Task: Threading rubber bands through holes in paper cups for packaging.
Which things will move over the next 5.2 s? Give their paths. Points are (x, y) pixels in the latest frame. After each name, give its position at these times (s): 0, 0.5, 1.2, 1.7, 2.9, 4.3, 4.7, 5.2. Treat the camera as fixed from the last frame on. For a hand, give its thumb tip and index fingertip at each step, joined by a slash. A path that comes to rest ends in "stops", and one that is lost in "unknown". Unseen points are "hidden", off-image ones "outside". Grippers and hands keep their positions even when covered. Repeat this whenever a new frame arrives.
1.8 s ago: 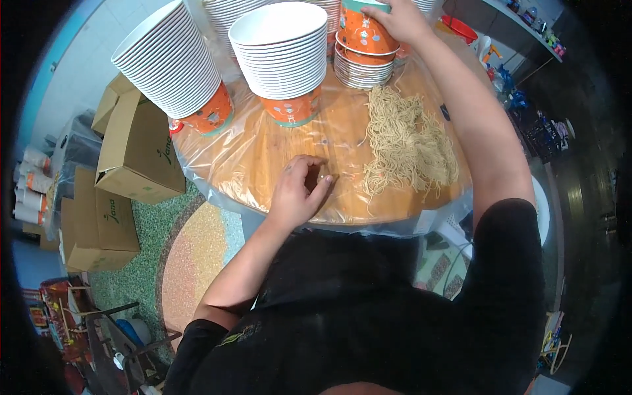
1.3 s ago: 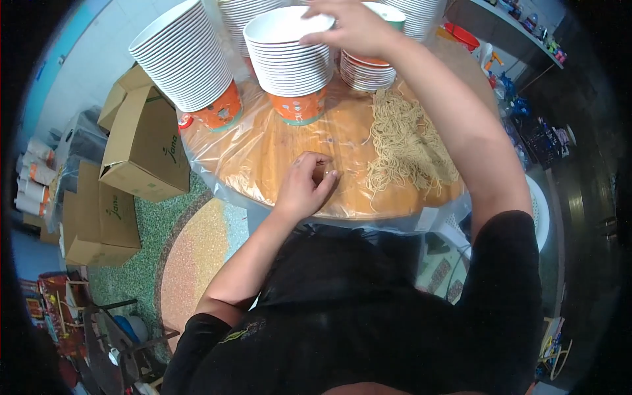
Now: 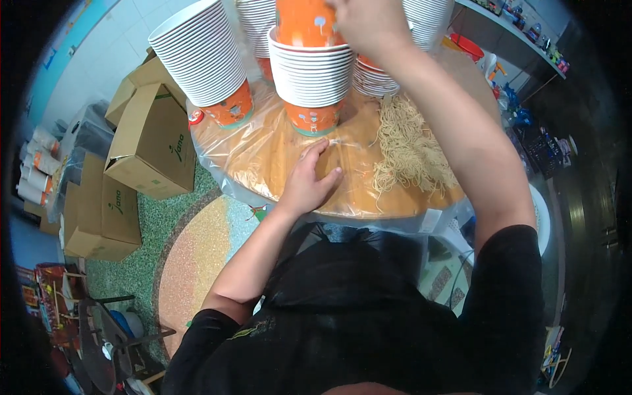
orange paper cup with white inside: (309, 22) (385, 114) (337, 147) (327, 139) stops
tan piece of string: hidden hidden hidden hidden (365, 197) (349, 207) (340, 213) (340, 209)
left hand: (338, 170)/(325, 143) (315, 141)/(315, 129) (315, 167)/(310, 135) (319, 177)/(329, 168) (360, 212)/(358, 192) (299, 259)/(300, 238) (343, 235)/(341, 223) (338, 220)/(336, 217)
right hand: outside/(341, 0) (415, 143)/(418, 137) (377, 167)/(382, 153) (385, 169)/(388, 166) (370, 203)/(372, 201) (378, 164)/(382, 131) (349, 221)/(337, 207) (346, 225)/(348, 220)

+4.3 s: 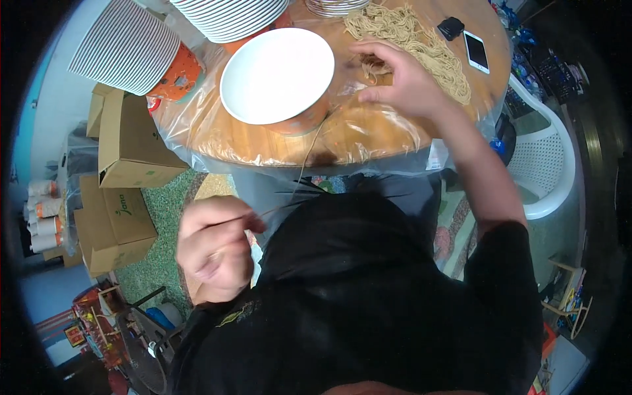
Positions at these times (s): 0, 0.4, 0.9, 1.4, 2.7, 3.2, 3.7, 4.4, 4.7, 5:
orange paper cup with white inside: (279, 79) (279, 79) (279, 79) (279, 79) (295, 90) (283, 67) (291, 86) (281, 78) stops
tan piece of string: (305, 165) (307, 169) (310, 162) (315, 158) (316, 156) (315, 159) (315, 155) stops
left hand: (248, 251)/(244, 224) (318, 195)/(312, 182) (310, 177)/(307, 174) (313, 168)/(315, 168) (307, 123)/(319, 79) (304, 131)/(312, 117) (292, 80)/(294, 68) (297, 98)/(305, 92) (293, 99)/(301, 92) (292, 100)/(293, 101)
right hand: (357, 94)/(355, 52) (317, 180)/(302, 162) (322, 181)/(323, 174) (325, 179)/(330, 174) (326, 117)/(327, 117) (322, 127)/(321, 123) (326, 114)/(325, 115) (316, 110)/(315, 110) (312, 108)/(312, 108) (308, 107)/(309, 107)

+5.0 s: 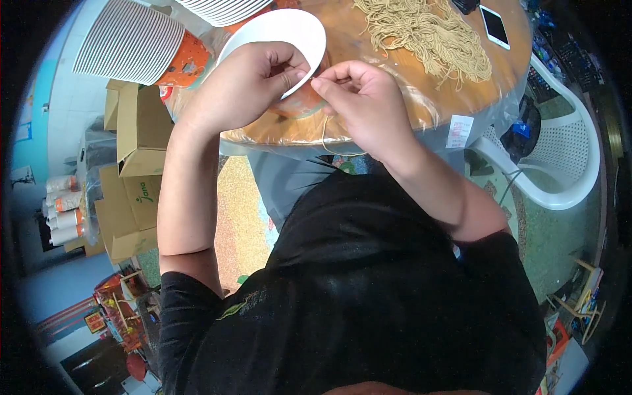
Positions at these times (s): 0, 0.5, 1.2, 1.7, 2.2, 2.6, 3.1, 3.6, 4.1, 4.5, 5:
orange paper cup with white inside: (283, 51) (281, 47) (278, 45) (280, 49) (284, 48) (290, 42) (299, 39) (300, 39) (300, 39) (293, 45) (291, 42)
tan piece of string: (324, 130) (325, 128) (324, 128) (329, 90) (315, 65) (309, 56) (325, 60) (317, 59) (323, 56) (324, 63) (322, 67)
left hand: (299, 75)/(301, 77) (299, 60)/(287, 75) (304, 61)/(303, 54) (297, 72)/(310, 60) (309, 69)/(304, 49) (310, 61)/(312, 60) (315, 63)/(316, 62) (313, 63)/(312, 62) (316, 63)/(315, 55) (322, 79)/(316, 69) (312, 73)/(305, 72)
right hand: (315, 82)/(317, 82) (314, 83)/(317, 85) (308, 86)/(312, 89) (345, 95)/(346, 88) (327, 40)/(329, 32) (320, 29)/(317, 21) (325, 84)/(334, 75) (328, 75)/(326, 60) (328, 71)/(332, 72) (330, 64)/(325, 68) (331, 60)/(328, 54)

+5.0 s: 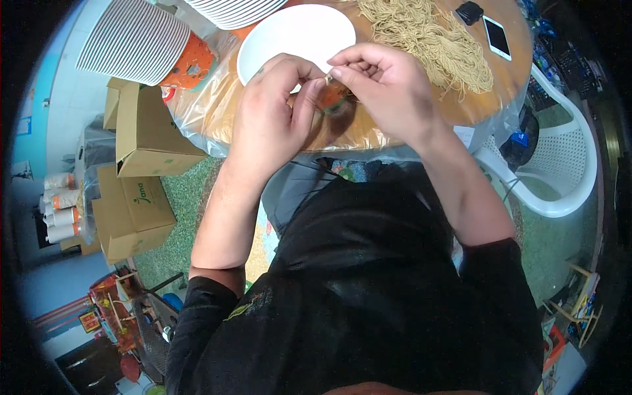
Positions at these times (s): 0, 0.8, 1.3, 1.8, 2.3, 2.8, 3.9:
orange paper cup with white inside: (299, 51) (303, 50) (311, 46) (308, 47) (304, 41) stops
tan piece of string: (329, 77) (332, 60) (343, 48) (344, 54) (341, 55) (338, 61) (342, 51)
left hand: (319, 83)/(312, 81) (324, 79)/(320, 65) (334, 61)/(332, 62) (334, 63)/(331, 65) (327, 57)/(331, 50) (332, 61)/(337, 40) (331, 56)/(332, 48)
right hand: (337, 71)/(334, 64) (345, 47)/(344, 40) (353, 96)/(355, 85) (338, 94)/(336, 89) (338, 69)/(335, 69) (345, 64)/(342, 70) (341, 53)/(333, 57)

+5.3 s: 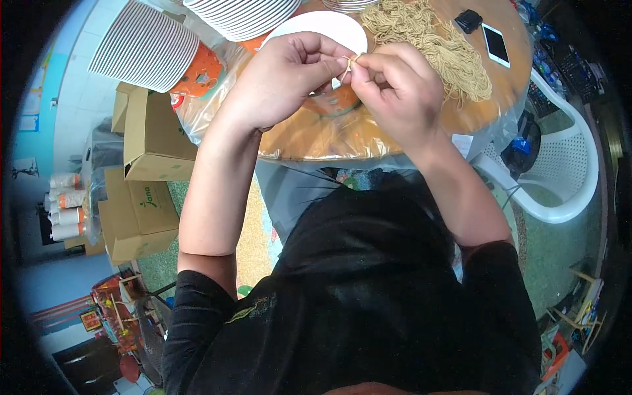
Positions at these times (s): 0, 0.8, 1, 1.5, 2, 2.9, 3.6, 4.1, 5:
orange paper cup with white inside: (316, 51) (321, 51) (321, 49) (320, 47) (328, 53) (323, 84) (309, 74) (311, 70) (298, 66)
tan piece of string: (352, 62) (360, 102) (375, 96) (366, 105) (363, 90) (371, 32) (375, 37) (369, 46) (371, 56)
left hand: (346, 63)/(354, 62) (347, 58)/(332, 67) (348, 59)/(335, 63) (357, 89)/(348, 82) (311, 90)/(310, 86) (273, 64)/(265, 47) (315, 126)/(307, 102) (307, 120)/(292, 89) (317, 113)/(308, 90)
right hand: (355, 66)/(361, 65) (371, 119)/(382, 120) (386, 109)/(395, 106) (378, 116)/(384, 121) (383, 104)/(389, 83) (477, 51)/(446, 46) (457, 59)/(441, 46) (454, 63)/(439, 51) (445, 70)/(426, 57)

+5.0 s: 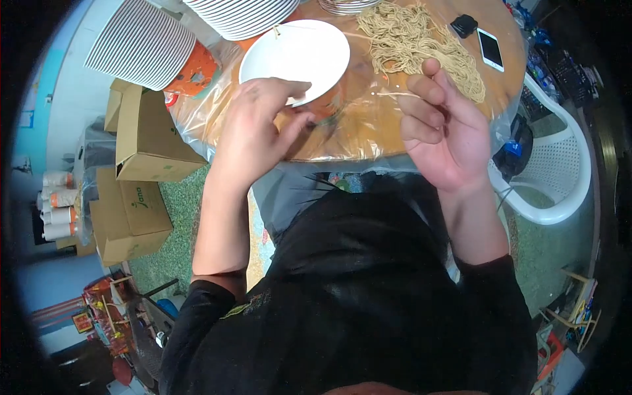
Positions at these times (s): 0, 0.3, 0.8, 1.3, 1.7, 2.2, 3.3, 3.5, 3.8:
tan piece of string: (370, 57) (371, 76) (347, 66) (349, 69) (356, 74) stops
left hand: (314, 113)/(306, 90) (359, 149)/(356, 117) (331, 159)/(345, 141) (330, 156)/(331, 145) (319, 110)/(304, 89) (316, 113)/(303, 90) (321, 99)/(306, 91) (317, 101)/(309, 87) (329, 113)/(337, 87)
right hand: (443, 73)/(425, 60) (408, 98)/(386, 93) (393, 126)/(412, 82) (346, 155)/(345, 146) (343, 112)/(344, 107) (339, 107)/(339, 106) (338, 112)/(339, 109) (343, 107)/(343, 105) (352, 108)/(353, 108)

